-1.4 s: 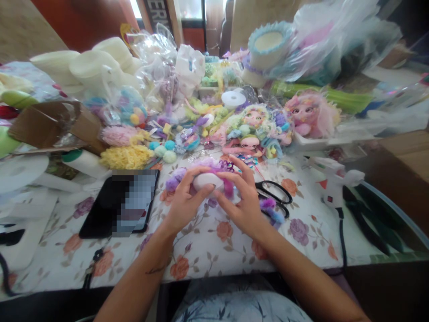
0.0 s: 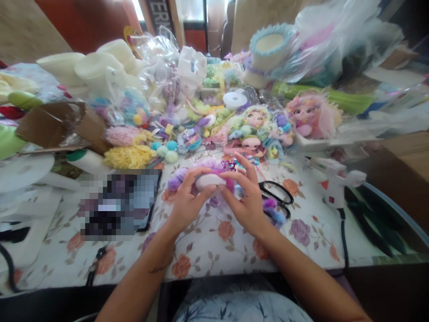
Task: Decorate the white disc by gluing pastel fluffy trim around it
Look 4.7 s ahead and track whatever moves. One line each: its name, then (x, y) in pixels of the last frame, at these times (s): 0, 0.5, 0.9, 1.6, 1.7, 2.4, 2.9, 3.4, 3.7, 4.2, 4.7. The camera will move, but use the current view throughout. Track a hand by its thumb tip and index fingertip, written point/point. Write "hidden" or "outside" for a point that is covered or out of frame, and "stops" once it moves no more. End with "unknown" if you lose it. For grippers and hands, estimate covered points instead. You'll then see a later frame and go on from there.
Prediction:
white disc with lilac lace and tiara: (210, 180) (212, 179) (204, 173) (222, 179) (223, 179) (218, 180) (220, 177) (221, 178) (223, 179) stops
pastel fluffy trim strip: (233, 187) (239, 187) (226, 174) (242, 178) (243, 177) (236, 184) (239, 182) (240, 181) (241, 181) (242, 177) (244, 177)
left hand: (214, 185)/(209, 171) (214, 185)/(209, 171) (207, 176)/(179, 153) (217, 186)/(190, 156) (204, 181)/(185, 160) (212, 184)/(213, 175) (211, 182)/(209, 175) (212, 181)/(209, 175) (213, 181)/(211, 177) (211, 181)/(208, 175) (213, 182)/(212, 178)
right hand: (221, 185)/(218, 177) (228, 181)/(230, 173) (212, 188)/(223, 163) (225, 182)/(227, 172) (226, 180)/(229, 172) (222, 185)/(229, 175) (221, 182)/(230, 178) (222, 182)/(230, 177) (222, 181)/(229, 178) stops

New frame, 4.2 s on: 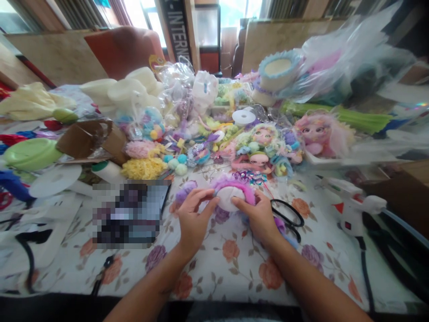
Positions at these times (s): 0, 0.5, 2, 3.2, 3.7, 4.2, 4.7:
pastel fluffy trim strip: (249, 195) (251, 196) (243, 205) (238, 210) (237, 207) stops
left hand: (217, 198)/(215, 191) (220, 199)/(219, 195) (220, 201)/(221, 196) (225, 209)/(236, 204) (225, 209)/(229, 200) (225, 204)/(220, 198) (225, 204)/(223, 199)
right hand: (231, 197)/(235, 191) (232, 199)/(236, 192) (226, 206)/(235, 196) (228, 207)/(232, 196) (228, 207)/(232, 196) (225, 209)/(232, 197) (227, 208)/(232, 199)

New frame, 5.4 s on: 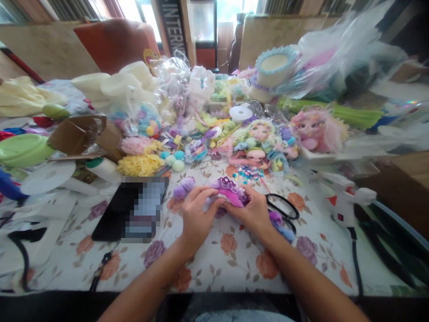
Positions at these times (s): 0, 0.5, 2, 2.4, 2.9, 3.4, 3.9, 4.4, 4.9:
white disc with lilac lace and tiara: (223, 193) (224, 192) (227, 192) (226, 192) (227, 192) (228, 191) (227, 192) (227, 191) (237, 192)
pastel fluffy trim strip: (235, 199) (239, 197) (244, 195) (244, 194) (245, 192) (247, 190) (245, 193) (246, 191) (259, 192)
left hand: (222, 196)/(218, 192) (220, 195)/(217, 190) (219, 194)/(215, 189) (219, 194)/(215, 188) (219, 194)/(214, 188) (220, 194)/(215, 190) (219, 195)/(214, 188) (217, 198)/(217, 188) (214, 207)/(219, 194)
right hand: (223, 200)/(230, 194) (224, 198)/(233, 194) (227, 196)/(236, 192) (227, 195)/(236, 193) (227, 194)/(235, 190) (229, 191)/(235, 187) (226, 195)/(234, 189) (227, 194)/(234, 187) (235, 198)/(242, 186)

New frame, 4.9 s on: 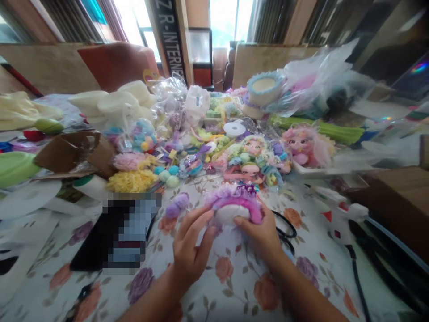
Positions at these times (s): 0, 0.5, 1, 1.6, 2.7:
white disc with lilac lace and tiara: (232, 212) (220, 222) (220, 219) (225, 214) (217, 217)
pastel fluffy trim strip: (255, 212) (238, 238) (238, 230) (244, 210) (234, 217)
right hand: (230, 218)/(238, 204) (222, 237)/(224, 213) (221, 234)/(228, 214) (226, 216)/(232, 201) (220, 230)/(229, 194)

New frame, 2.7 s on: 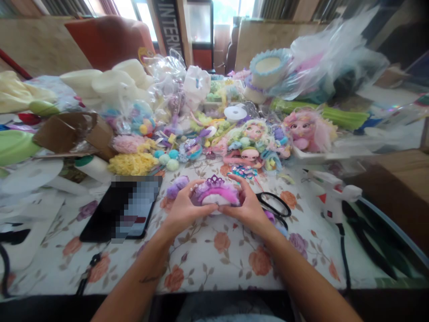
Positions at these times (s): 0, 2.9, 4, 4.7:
white disc with lilac lace and tiara: (216, 196) (224, 189) (200, 177) (203, 176)
pastel fluffy trim strip: (232, 197) (187, 217) (204, 213) (185, 215)
right hand: (218, 207)/(227, 176) (222, 197)/(234, 173) (217, 199)/(221, 193) unknown

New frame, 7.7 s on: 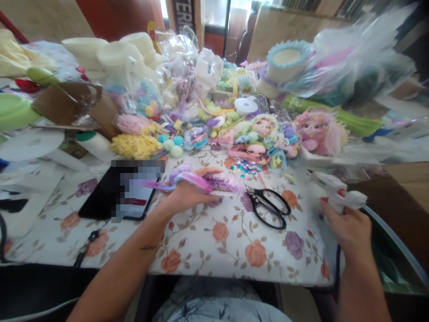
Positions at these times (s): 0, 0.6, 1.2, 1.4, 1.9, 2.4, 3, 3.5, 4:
white hot glue gun: (334, 192) (257, 215) (252, 211) (250, 211) (255, 217) (249, 215) (254, 215) (260, 215) (257, 214)
right hand: (320, 200)/(327, 210) (249, 227)/(246, 231) (242, 227)/(250, 242) (243, 226)/(250, 242) (248, 229)/(260, 255) (246, 229)/(259, 247) (248, 228)/(260, 247) (253, 227)/(263, 245) (248, 226)/(255, 239)

